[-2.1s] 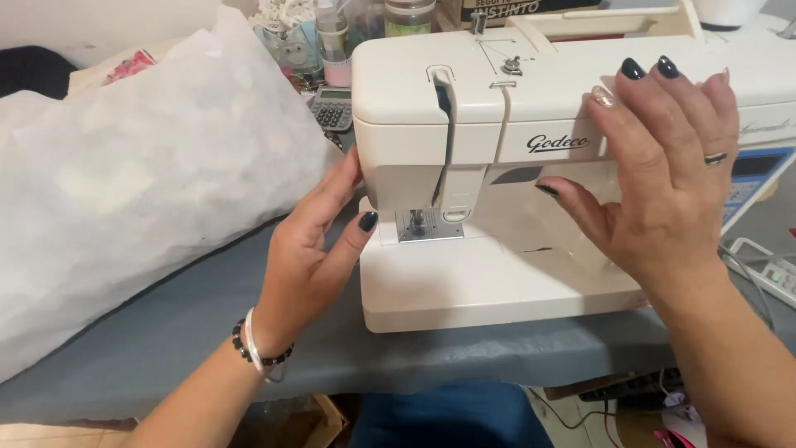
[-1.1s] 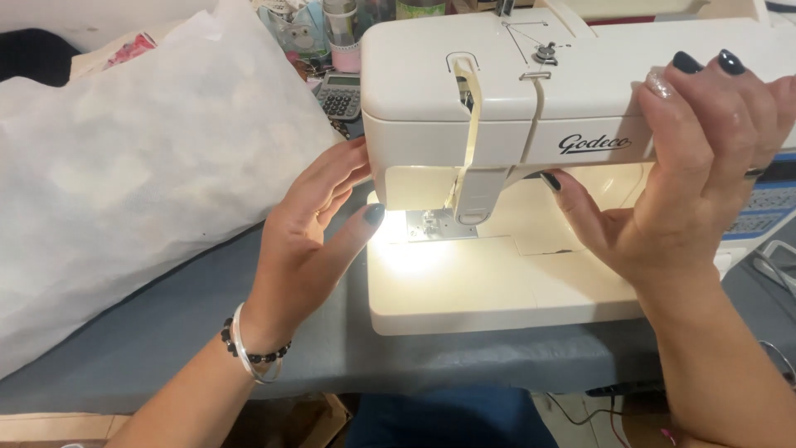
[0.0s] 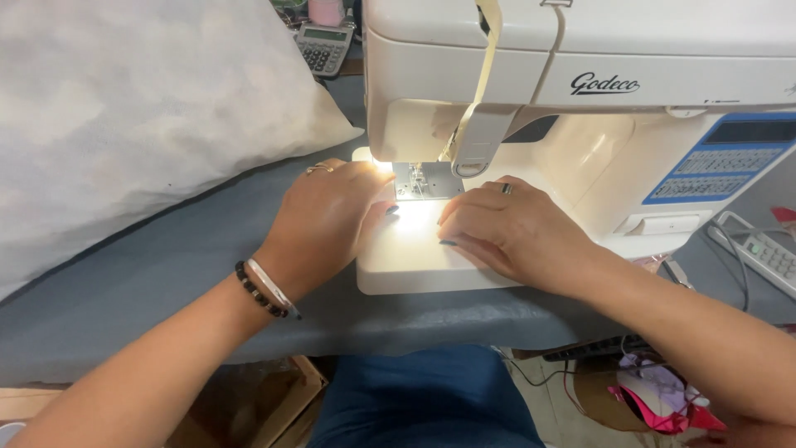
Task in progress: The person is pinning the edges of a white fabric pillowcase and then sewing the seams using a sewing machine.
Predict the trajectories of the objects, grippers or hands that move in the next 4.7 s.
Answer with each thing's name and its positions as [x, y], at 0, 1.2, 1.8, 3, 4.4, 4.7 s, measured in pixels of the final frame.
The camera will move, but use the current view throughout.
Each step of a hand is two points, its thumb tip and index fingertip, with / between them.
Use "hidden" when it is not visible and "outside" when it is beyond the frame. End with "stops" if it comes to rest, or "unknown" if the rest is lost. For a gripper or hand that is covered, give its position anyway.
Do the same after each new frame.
left hand: [386, 200]/[381, 188] [362, 213]/[355, 191] [375, 226]/[370, 243] [384, 186]/[361, 206] [401, 184]/[397, 184] [404, 215]/[411, 211]
right hand: [446, 237]/[452, 240] [434, 214]/[430, 225] [441, 210]/[428, 205] [453, 195]/[449, 181] stops

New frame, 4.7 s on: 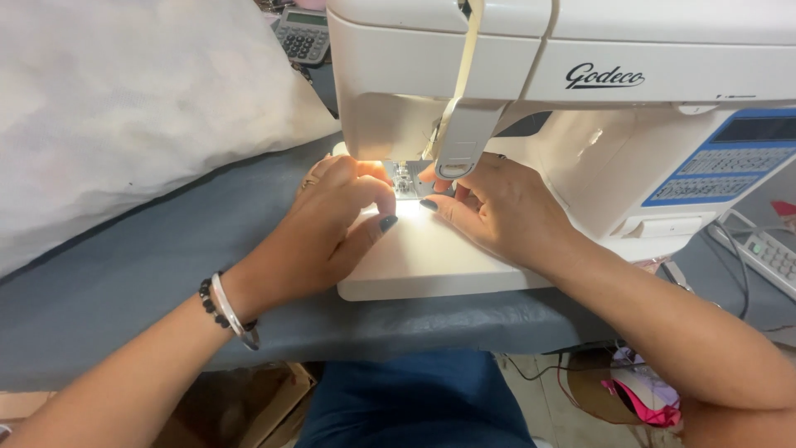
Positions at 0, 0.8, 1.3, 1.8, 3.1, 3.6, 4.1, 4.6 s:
white stuffed pillow: [131, 100] [131, 100] [131, 100] [131, 100] outside outside [54, 263] [120, 242]
left hand: [384, 218]/[391, 214] [382, 208]/[391, 198] [399, 298]/[397, 309] [306, 338]/[302, 339] [7, 408]/outside outside outside [306, 446]/outside
right hand: [437, 200]/[437, 185] [438, 199]/[436, 184] [417, 253]/[389, 227] [458, 226]/[437, 174] [113, 252]/outside [200, 263]/[72, 254] [237, 263]/[190, 228] [324, 300]/[262, 293]

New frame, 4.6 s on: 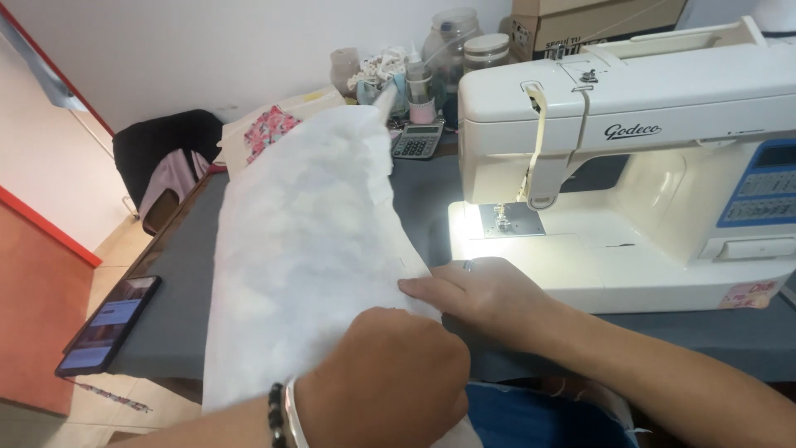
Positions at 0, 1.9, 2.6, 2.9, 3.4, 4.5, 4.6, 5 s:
white stuffed pillow: [317, 268] [378, 359] outside outside outside outside stops
left hand: [443, 375]/[421, 392] [81, 226]/[91, 170] [380, 447]/[365, 421] [378, 411]/[374, 399] outside outside/[611, 434] [596, 447]/[600, 442] [554, 447]/[553, 445]
right hand: [446, 304]/[410, 286] outside/[716, 381] outside outside/[795, 393] outside [627, 427]/[629, 430] [625, 423]/[628, 430] [624, 432]/[623, 432]

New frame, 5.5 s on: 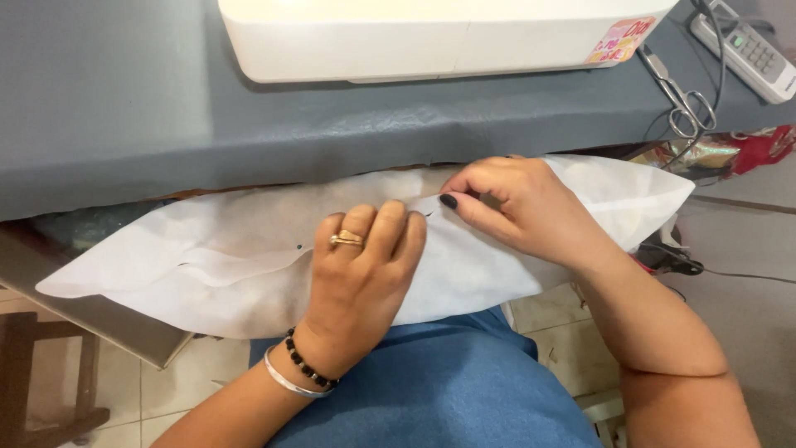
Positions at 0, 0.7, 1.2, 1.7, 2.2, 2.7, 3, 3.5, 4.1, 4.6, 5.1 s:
white stuffed pillow: [367, 249] [364, 250] [359, 251] [365, 249] [343, 249] [348, 249] [348, 250] [347, 249] [360, 242] [379, 234] [379, 236]
metal scissors: [679, 98] [679, 98] [679, 98] [677, 99] [706, 284] [590, 264] [586, 257] [582, 255] [751, 82] [683, 74] [683, 74]
left hand: [392, 221]/[405, 229] [471, 238]/[450, 228] [466, 235]/[471, 217] [466, 238]/[477, 216] [466, 229]/[470, 209] [467, 234]/[469, 212] [465, 236]/[468, 213] [463, 235]/[465, 208] [415, 249]/[478, 210] [350, 225]/[362, 226] [392, 237]/[375, 220]
right hand: [450, 198]/[451, 203] [464, 198]/[466, 200] [606, 125]/[601, 123] [685, 127]/[691, 89] [694, 322]/[680, 239] [626, 313]/[634, 302] [614, 318]/[633, 300] [615, 307]/[633, 291] [766, 114]/[753, 86] [487, 229]/[481, 214] [421, 211]/[426, 217]

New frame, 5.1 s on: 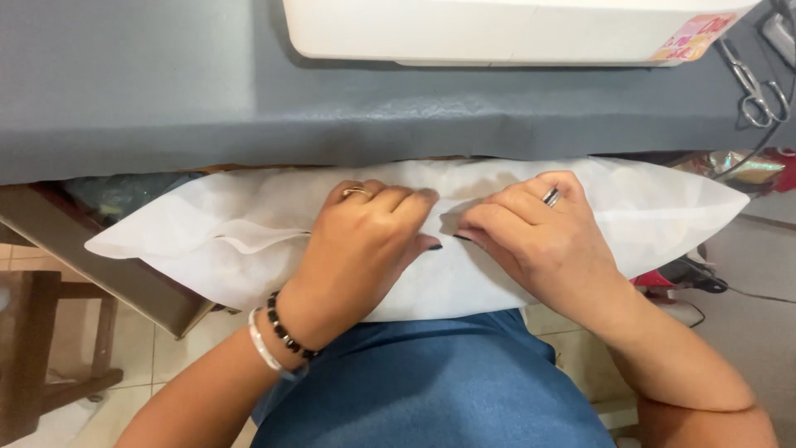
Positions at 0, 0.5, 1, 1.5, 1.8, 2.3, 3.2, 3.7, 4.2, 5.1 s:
white stuffed pillow: [417, 236] [428, 235] [421, 237] [421, 236] [424, 237] [411, 237] [407, 240] [405, 239] [391, 237] [397, 231]
left hand: [428, 239]/[413, 220] [417, 231]/[399, 263] [408, 222]/[408, 209] [439, 241]/[456, 223] [452, 239]/[460, 205] [436, 230]/[426, 256] [431, 190]/[444, 220] [450, 211]/[436, 212] [409, 202]/[429, 212] [419, 222]/[411, 238]
right hand: [463, 215]/[469, 222] [437, 227]/[434, 217] [475, 200]/[477, 202] [504, 246]/[510, 229] [508, 217]/[507, 223] [507, 237]/[509, 235] [499, 232]/[502, 195] [495, 191]/[506, 198] [486, 253]/[494, 227] [480, 241]/[479, 195]

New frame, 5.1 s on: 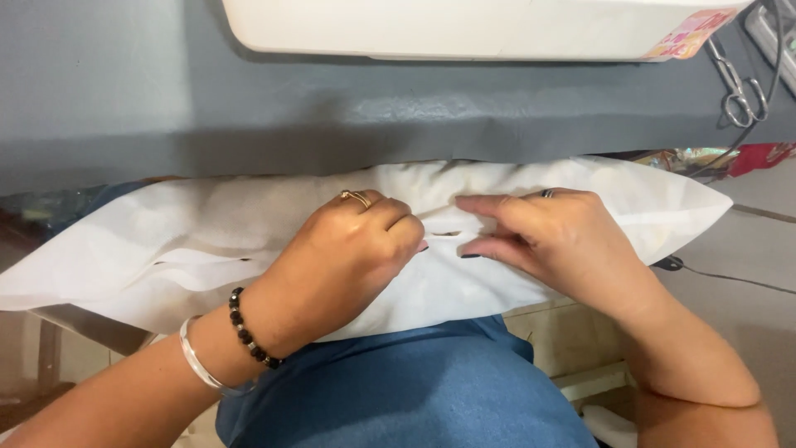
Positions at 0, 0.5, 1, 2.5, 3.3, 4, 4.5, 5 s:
white stuffed pillow: [373, 246] [378, 251] [379, 250] [376, 244] [377, 243] [386, 245] [409, 258] [390, 269]
left hand: [397, 236]/[389, 255] [413, 238]/[394, 258] [380, 263]/[361, 267] [397, 275]/[406, 245] [380, 238]/[363, 265] [350, 224]/[362, 240] [305, 284]/[292, 251] [257, 275]/[270, 286]
right hand: [464, 254]/[463, 205] [460, 232]/[468, 227] [471, 237]/[471, 228] [472, 235]/[470, 225] [426, 245]/[433, 213] [438, 221]/[446, 219] [364, 261]/[363, 238] [327, 267]/[328, 254]

